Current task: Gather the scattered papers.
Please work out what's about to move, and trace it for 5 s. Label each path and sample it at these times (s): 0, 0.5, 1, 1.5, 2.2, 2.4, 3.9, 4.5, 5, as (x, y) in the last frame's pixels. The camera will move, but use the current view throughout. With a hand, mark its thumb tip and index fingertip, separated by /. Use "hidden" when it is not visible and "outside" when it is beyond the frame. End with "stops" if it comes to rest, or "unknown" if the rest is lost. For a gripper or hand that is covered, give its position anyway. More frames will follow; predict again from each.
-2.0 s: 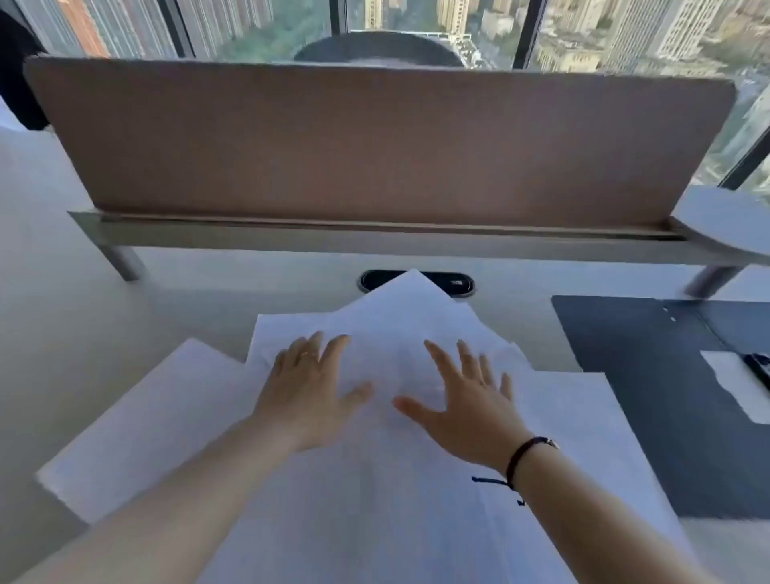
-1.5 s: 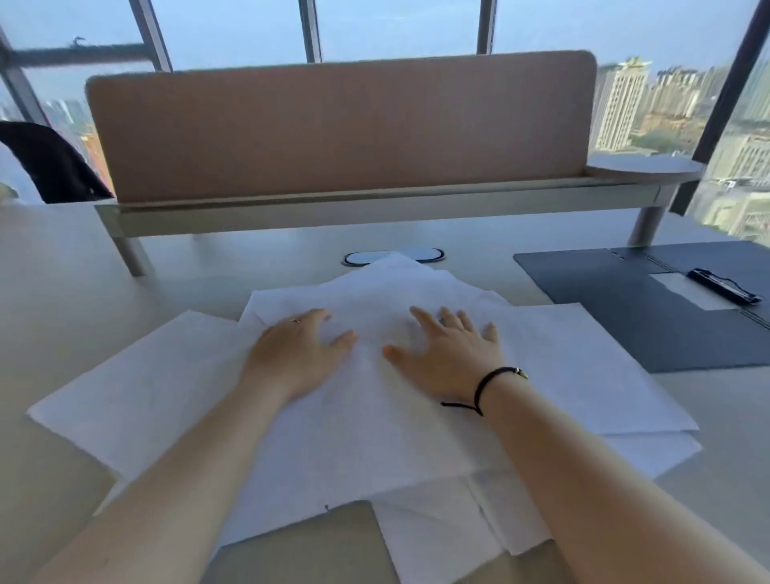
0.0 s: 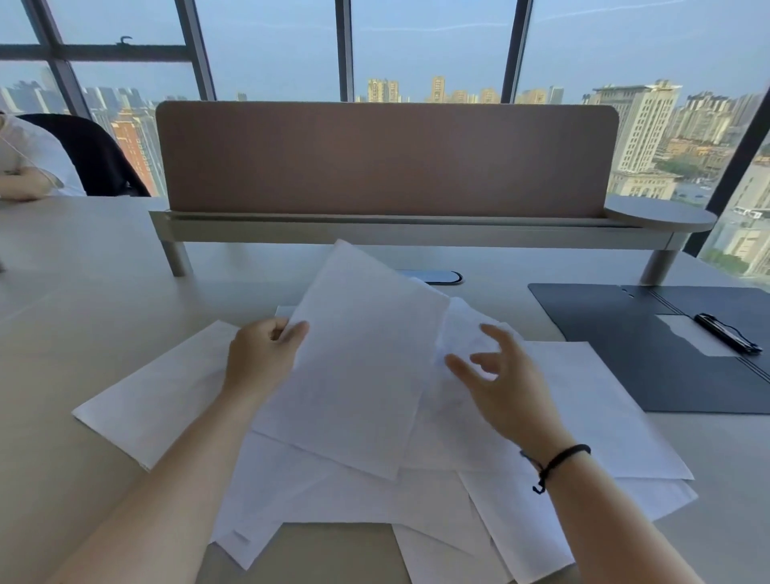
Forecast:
stack of white paper sheets: (351, 359) (372, 393) (380, 402) (390, 416) (362, 391) (368, 354) (369, 281) (388, 321) (391, 323)
left hand: (304, 324)/(295, 346) (335, 348)/(311, 323) (344, 364)/(314, 329) (346, 348)/(312, 333) (313, 348)/(319, 342) (305, 334)/(317, 318) (316, 258)/(316, 241) (303, 289)/(320, 282) (346, 310)/(350, 304)
right hand: (449, 353)/(480, 322) (403, 400)/(434, 343) (436, 364)/(468, 334) (425, 381)/(470, 334) (466, 342)/(504, 313) (478, 326)/(462, 337) (456, 283)/(440, 276) (471, 304)/(469, 279) (437, 306)/(431, 296)

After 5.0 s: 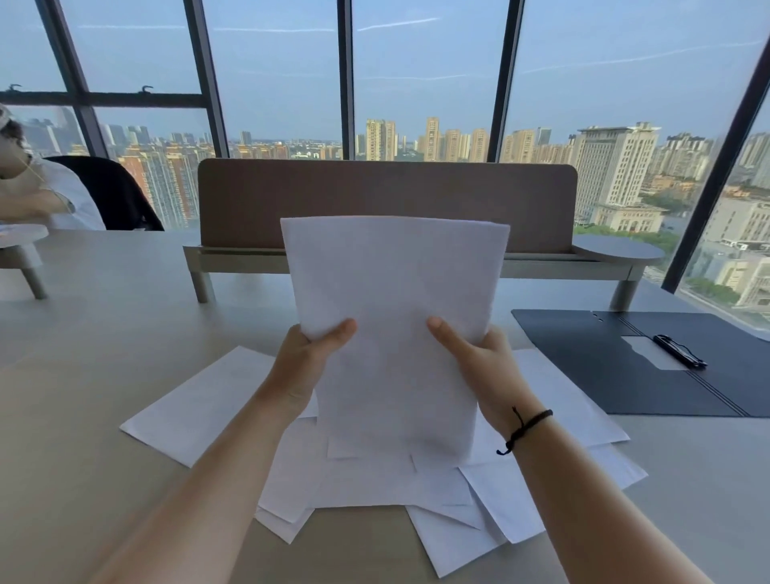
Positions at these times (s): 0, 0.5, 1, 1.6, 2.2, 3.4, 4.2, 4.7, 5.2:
stack of white paper sheets: (395, 335) (285, 316) (328, 329) (326, 338) (358, 347) (355, 352) (357, 357) (393, 430) (400, 414)
loose white paper sheets: (385, 476) (387, 430) (384, 432) (394, 437) (398, 445) (379, 481) stops
left hand: (360, 326)/(363, 321) (295, 344)/(301, 358) (322, 362)/(328, 360) (297, 354)/(303, 350) (326, 363)/(335, 359) (323, 347)/(326, 340) (328, 364)/(323, 341) (355, 377)/(358, 366) (354, 372)/(362, 362)
right hand: (429, 322)/(424, 315) (438, 397)/(455, 374) (376, 413)/(405, 367) (480, 387)/(514, 375) (498, 338)/(525, 349) (493, 365)/(489, 352) (536, 326)/(477, 353) (450, 393)/(463, 359) (451, 381)/(442, 368)

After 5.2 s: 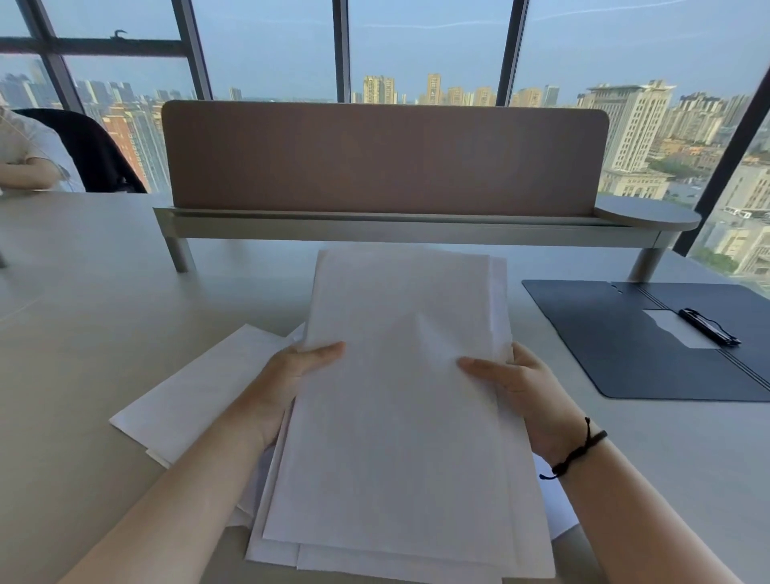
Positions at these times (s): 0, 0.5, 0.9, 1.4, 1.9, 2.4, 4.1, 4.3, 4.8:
stack of white paper sheets: (399, 403) (298, 302) (332, 311) (301, 289) (369, 360) (392, 369) (310, 306) (317, 306) (301, 298)
loose white paper sheets: (211, 391) (211, 391) (387, 437) (395, 439) (388, 510) (375, 536) (375, 536) (394, 460) (389, 460)
left hand: (347, 354)/(357, 342) (281, 326)/(288, 330) (289, 336)/(304, 337) (258, 342)/(280, 345) (311, 336)/(318, 331) (350, 352)/(347, 328) (286, 333)/(307, 330) stops
right hand: (461, 366)/(450, 350) (496, 320)/(517, 318) (487, 338)/(483, 355) (477, 375)/(468, 361) (470, 364)/(465, 364) (489, 336)/(476, 344) (412, 383)/(450, 352) (396, 410)/(432, 386) (365, 430)/(411, 425)

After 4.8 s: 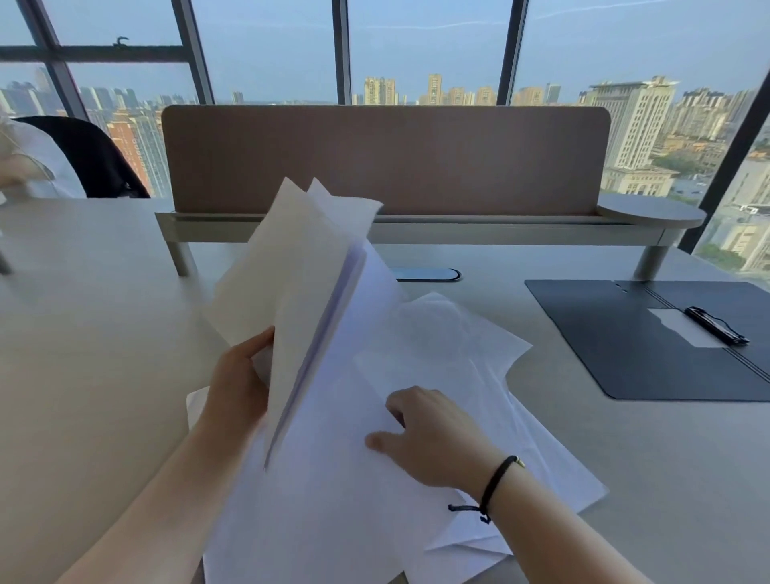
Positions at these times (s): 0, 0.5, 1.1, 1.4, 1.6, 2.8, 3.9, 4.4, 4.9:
stack of white paper sheets: (301, 301) (347, 332) (377, 393) (393, 404) (392, 408) (386, 213) hidden hidden (271, 288)
loose white paper sheets: (391, 464) (413, 472) (257, 525) (257, 525) (257, 525) (257, 525) (375, 448) (368, 447) (383, 446)
left hand: (288, 331)/(313, 330) (311, 337)/(326, 330) (334, 341)/(336, 338) (341, 348)/(345, 342) (340, 348)/(343, 342) (324, 234)/(319, 218) unknown
right hand: (366, 433)/(412, 429) (479, 392)/(515, 392) (500, 337)/(502, 360) (462, 374)/(485, 394) (472, 383)/(511, 399) (484, 260)/(477, 246) (423, 401)/(446, 367) (370, 410)/(404, 366) (469, 351)/(503, 371)

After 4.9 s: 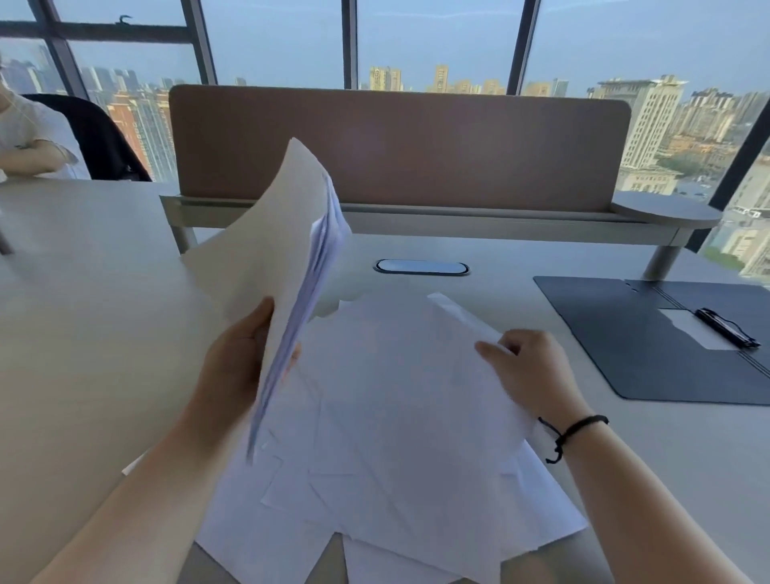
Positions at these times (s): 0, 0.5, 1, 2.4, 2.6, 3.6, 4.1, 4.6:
stack of white paper sheets: (283, 277) (304, 364) (322, 375) (341, 351) (344, 367) (373, 365) (399, 222) (415, 303)
loose white paper sheets: (391, 440) (408, 465) (413, 496) (414, 521) (410, 548) outside stops
left hand: (284, 309)/(292, 325) (261, 330)/(255, 319) (284, 333)/(278, 337) (284, 319)/(294, 315) (295, 329)/(306, 328) (316, 322)/(330, 322) (330, 241)/(322, 232) (357, 249)/(348, 233)
right hand: (480, 347)/(515, 368) (489, 340)/(534, 371) (487, 341)/(494, 358) (491, 341)/(479, 348) (492, 337)/(479, 348) (452, 349)/(446, 332) (518, 234)/(510, 222) (530, 230)/(522, 219)

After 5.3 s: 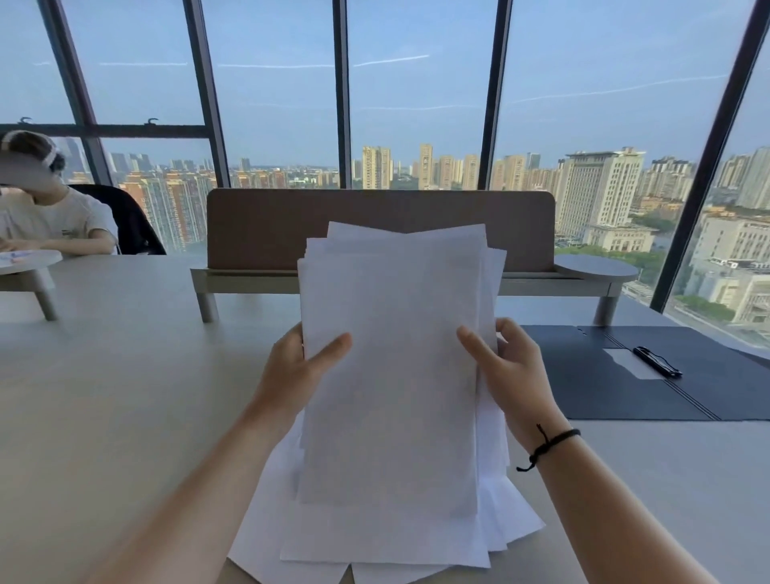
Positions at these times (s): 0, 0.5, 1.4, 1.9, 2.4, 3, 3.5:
stack of white paper sheets: (395, 373) (390, 345) (318, 318) (268, 346) (262, 344) (329, 353) (347, 394)
loose white paper sheets: (385, 539) (385, 539) (385, 539) (370, 434) (367, 420) (386, 441) (385, 474)
left hand: (351, 335)/(351, 323) (339, 313)/(336, 297) (293, 329)/(303, 342) (262, 384)/(270, 369) (236, 363)/(252, 374) (306, 376)/(312, 372) (312, 372)/(326, 368)
right hand: (460, 330)/(469, 335) (462, 310)/(468, 311) (459, 360)/(447, 401) (430, 397)/(448, 386) (439, 388)/(461, 391) (397, 413)/(453, 386) (430, 426)/(451, 380)

